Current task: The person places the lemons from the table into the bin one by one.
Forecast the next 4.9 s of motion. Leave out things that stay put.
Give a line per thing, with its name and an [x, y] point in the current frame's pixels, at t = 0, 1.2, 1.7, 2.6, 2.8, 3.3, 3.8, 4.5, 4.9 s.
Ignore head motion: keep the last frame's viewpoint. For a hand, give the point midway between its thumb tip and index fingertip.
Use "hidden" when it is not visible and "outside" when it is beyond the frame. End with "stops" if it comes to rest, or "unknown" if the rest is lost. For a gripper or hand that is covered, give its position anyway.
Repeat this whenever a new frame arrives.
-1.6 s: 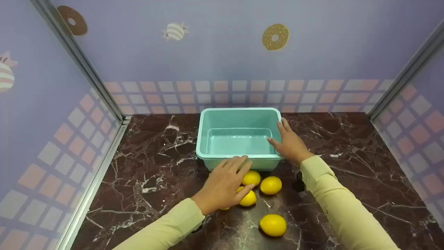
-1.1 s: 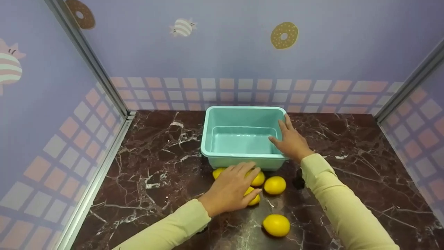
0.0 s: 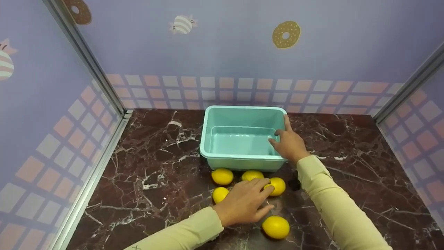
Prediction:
left hand: [271, 195] [279, 216] [281, 218] [283, 225] [283, 227] [283, 229] [282, 227] stops

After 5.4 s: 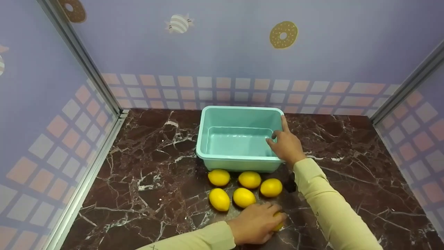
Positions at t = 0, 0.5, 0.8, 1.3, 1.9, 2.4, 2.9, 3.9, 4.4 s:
yellow lemon: [274, 222] [273, 218] [272, 217] [272, 214] [273, 210] [273, 205] [274, 200] [273, 187] [271, 183]
left hand: [277, 222] [274, 219] [272, 218] [272, 216] [275, 211] [274, 206] [277, 202] [275, 188] [274, 183]

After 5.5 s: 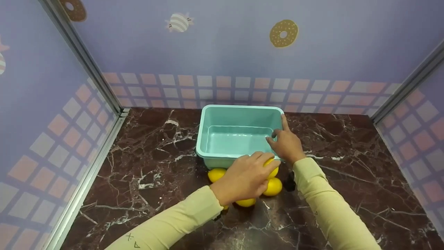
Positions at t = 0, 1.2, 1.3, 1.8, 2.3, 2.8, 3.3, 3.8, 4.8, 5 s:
yellow lemon: [268, 169] [265, 160] [265, 160] [263, 155] [262, 151] [261, 149] [261, 147] [259, 144] [257, 138] [256, 136]
left hand: [269, 168] [267, 159] [267, 158] [266, 154] [266, 149] [264, 148] [263, 147] [262, 143] [259, 135] [259, 135]

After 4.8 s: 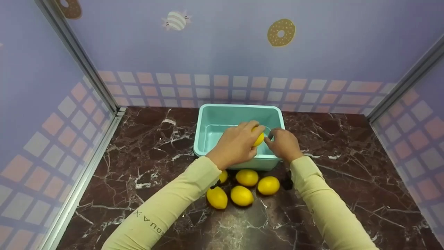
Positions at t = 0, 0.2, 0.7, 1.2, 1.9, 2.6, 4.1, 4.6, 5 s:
yellow lemon: [255, 137] [253, 134] [253, 131] [252, 128] [253, 126] [253, 124] [250, 119] [252, 118] [230, 145]
left hand: [257, 135] [256, 134] [256, 130] [255, 127] [255, 125] [254, 124] [251, 120] [252, 119] [253, 116]

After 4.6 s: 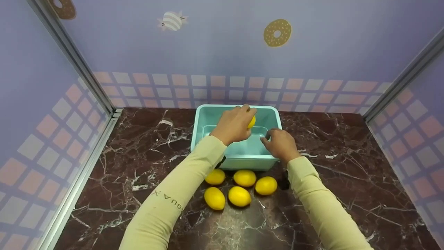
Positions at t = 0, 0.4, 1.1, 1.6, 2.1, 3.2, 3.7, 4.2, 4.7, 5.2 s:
yellow lemon: [248, 121] [218, 152] stops
left hand: [249, 120] [250, 117] [247, 116] [246, 118] [244, 119] [243, 127] [243, 129] [245, 130] [245, 132] [247, 136]

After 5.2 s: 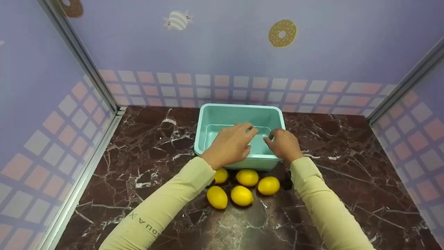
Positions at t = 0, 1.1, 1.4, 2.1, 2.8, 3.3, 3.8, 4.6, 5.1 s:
left hand: [250, 136] [252, 143] [253, 145] [254, 150] [256, 157] [258, 163] [260, 168] [265, 174] [267, 177]

